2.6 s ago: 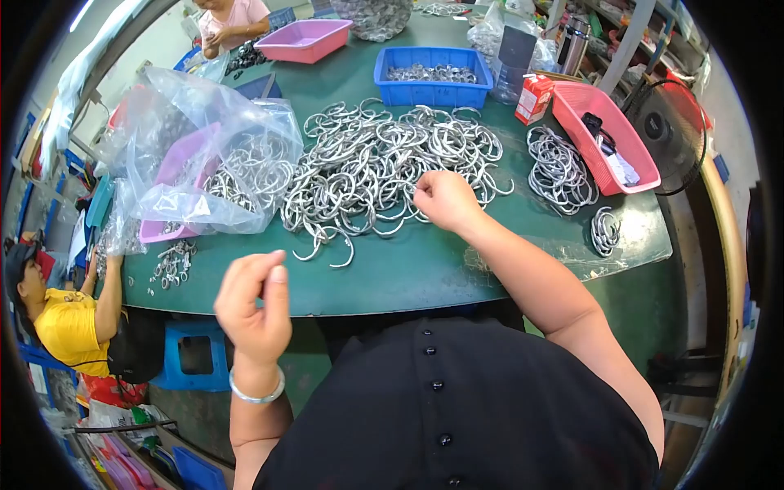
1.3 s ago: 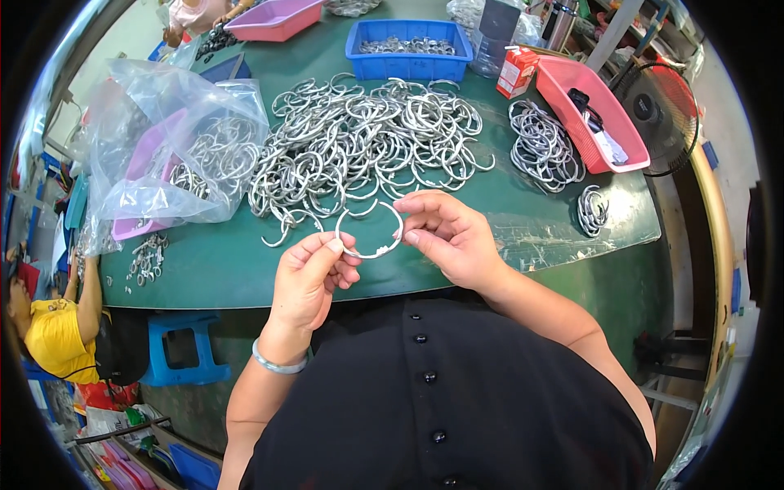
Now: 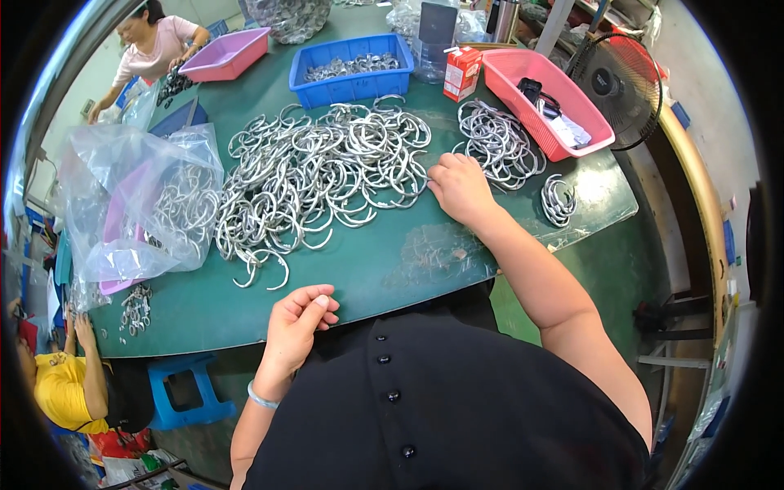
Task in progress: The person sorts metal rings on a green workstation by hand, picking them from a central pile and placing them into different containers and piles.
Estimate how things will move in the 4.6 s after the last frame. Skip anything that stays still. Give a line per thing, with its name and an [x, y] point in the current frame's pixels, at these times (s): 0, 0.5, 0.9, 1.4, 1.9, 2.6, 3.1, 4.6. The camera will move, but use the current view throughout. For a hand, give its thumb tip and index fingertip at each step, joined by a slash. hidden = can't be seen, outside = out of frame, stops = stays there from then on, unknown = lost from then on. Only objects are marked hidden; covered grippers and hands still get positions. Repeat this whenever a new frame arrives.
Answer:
silver open metal ring: hidden [419, 181] [414, 185] [402, 181] [388, 208] [337, 250] [337, 265] [424, 185]
right hand: [432, 184]/[436, 180] [441, 183]/[440, 180] [427, 191]/[426, 187] [403, 181]/[402, 178] [408, 206]/[410, 210] [358, 271]/[340, 266] [368, 277]/[353, 276] [433, 180]/[428, 186]

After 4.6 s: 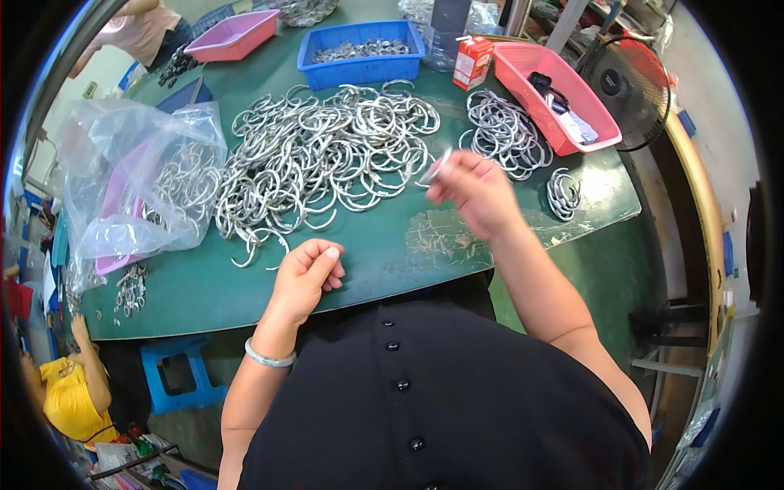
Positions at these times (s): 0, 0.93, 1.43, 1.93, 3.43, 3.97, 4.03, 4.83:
silver open metal ring: hidden hidden hidden hidden [444, 159] [433, 165] [408, 184] [351, 248]
right hand: [444, 164]/[438, 171] [418, 144]/[422, 133] [424, 145]/[424, 140] [421, 147]/[425, 142] [463, 168]/[463, 144] [453, 171]/[451, 148] [432, 188]/[430, 161] [388, 242]/[375, 249]

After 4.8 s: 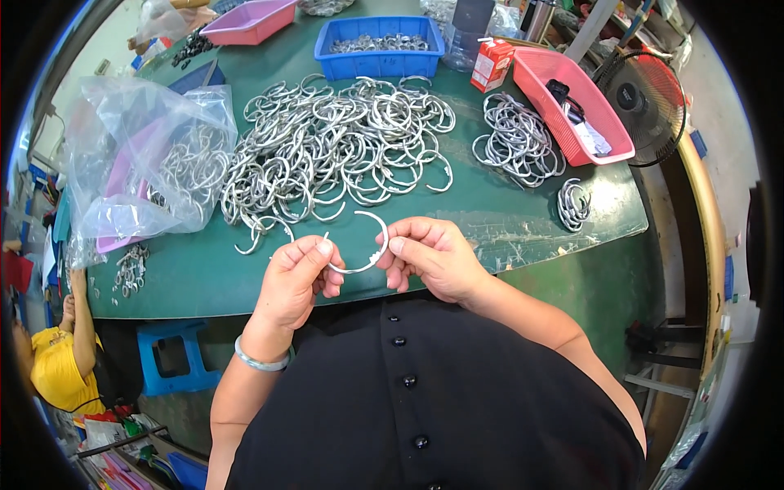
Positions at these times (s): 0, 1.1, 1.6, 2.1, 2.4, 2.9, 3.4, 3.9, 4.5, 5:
silver open metal ring: [358, 243] [360, 252] [363, 243] [357, 257] [359, 257] [372, 260] [370, 250] [363, 248] [311, 256] [289, 264]
left hand: [326, 239]/[335, 262] [329, 246]/[339, 268] [322, 244]/[341, 243] [334, 257]/[343, 240] [329, 260]/[333, 239] [340, 275]/[343, 256] [339, 259]/[345, 253] [329, 240]/[337, 257] [333, 247]/[341, 261] [314, 254]/[327, 270]
right hand: [395, 239]/[381, 245] [398, 238]/[387, 258] [393, 246]/[386, 258] [385, 275]/[382, 271] [396, 267]/[392, 259] [398, 262]/[389, 249] [391, 267]/[382, 264] [391, 265]/[377, 270] [393, 253]/[382, 250] [444, 202]/[441, 193]

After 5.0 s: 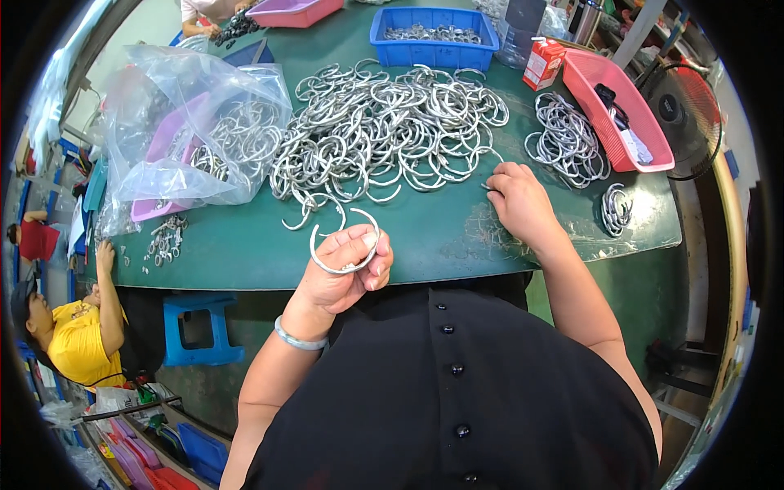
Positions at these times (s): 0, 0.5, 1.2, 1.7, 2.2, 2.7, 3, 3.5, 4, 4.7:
silver open metal ring: [344, 241] [326, 238] hidden hidden hidden hidden hidden hidden hidden hidden
silver open metal ring: [486, 168] [484, 175] [487, 172] [494, 166] [487, 154] [507, 194] [469, 229] [426, 251] [422, 240] [418, 211]
silver open metal ring: hidden hidden hidden hidden hidden [488, 185] [456, 231] [415, 246] [403, 246] [400, 253]
left hand: [371, 232]/[381, 250] [354, 229]/[363, 247] [130, 145]/[127, 157] [209, 193]/[204, 182] [291, 229]/[287, 208] [336, 241]/[335, 226] [352, 246]/[350, 233] [390, 256]/[400, 230] [375, 236]/[391, 223] [383, 234]/[396, 230]
right hand: [495, 195]/[492, 185] [496, 196]/[497, 193] [485, 197]/[483, 196] [482, 182]/[487, 185] [501, 159]/[501, 161] [509, 169]/[507, 178] [469, 200]/[466, 211] [429, 219]/[424, 231] [433, 206]/[425, 217] [446, 186]/[435, 196]

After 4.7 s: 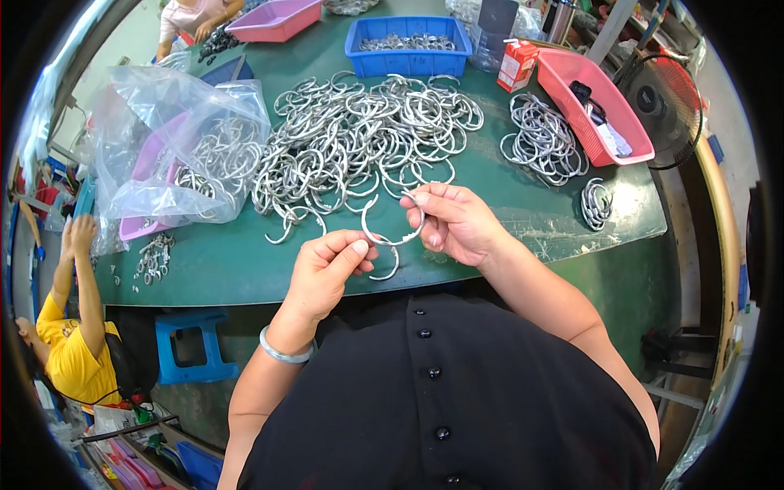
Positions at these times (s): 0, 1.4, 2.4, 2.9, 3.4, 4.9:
silver open metal ring: [380, 261] [374, 258] [383, 233] [382, 232] [380, 235] [379, 238]
left hand: [362, 243]/[374, 238] [354, 253]/[352, 238] [344, 247]/[362, 233] [347, 241]/[363, 232] stops
right hand: [421, 192]/[411, 203] [490, 171]/[488, 157] [413, 212]/[406, 221] [416, 211]/[408, 222] [416, 217]/[408, 229] [411, 228]/[407, 240]

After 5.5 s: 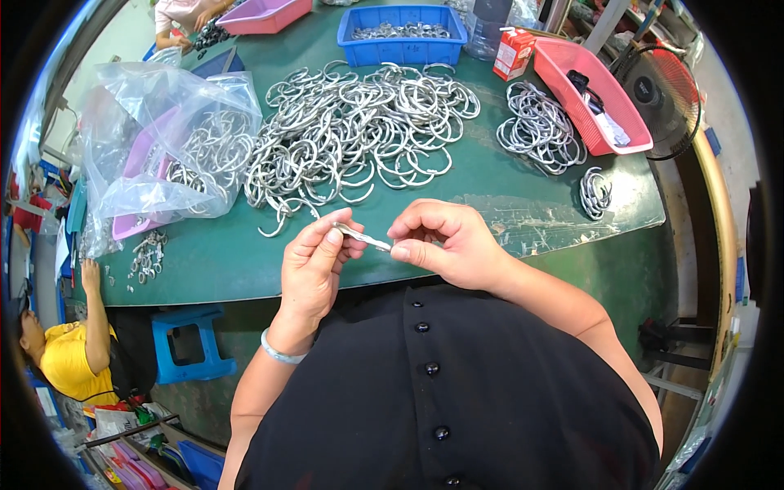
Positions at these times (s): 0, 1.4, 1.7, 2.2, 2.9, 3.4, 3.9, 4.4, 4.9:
silver open metal ring: [364, 238] [387, 240] [392, 244] [399, 230] [401, 228] [389, 228] [382, 232] [399, 229] [553, 173]
left hand: [335, 233]/[346, 212] [372, 244]/[392, 238] [376, 246]/[389, 247] [382, 256]/[385, 243] [386, 255]/[387, 245] [353, 225]/[366, 221] [363, 233]/[375, 231] [368, 231]/[381, 228] [378, 240]/[387, 234]
right hand: [398, 249]/[396, 239] [395, 236]/[403, 237] [402, 234]/[408, 237] [421, 212]/[411, 213] [419, 215]/[406, 217] [419, 229]/[419, 232] [398, 231]/[401, 237] [425, 221]/[422, 227] [571, 182]/[567, 183]

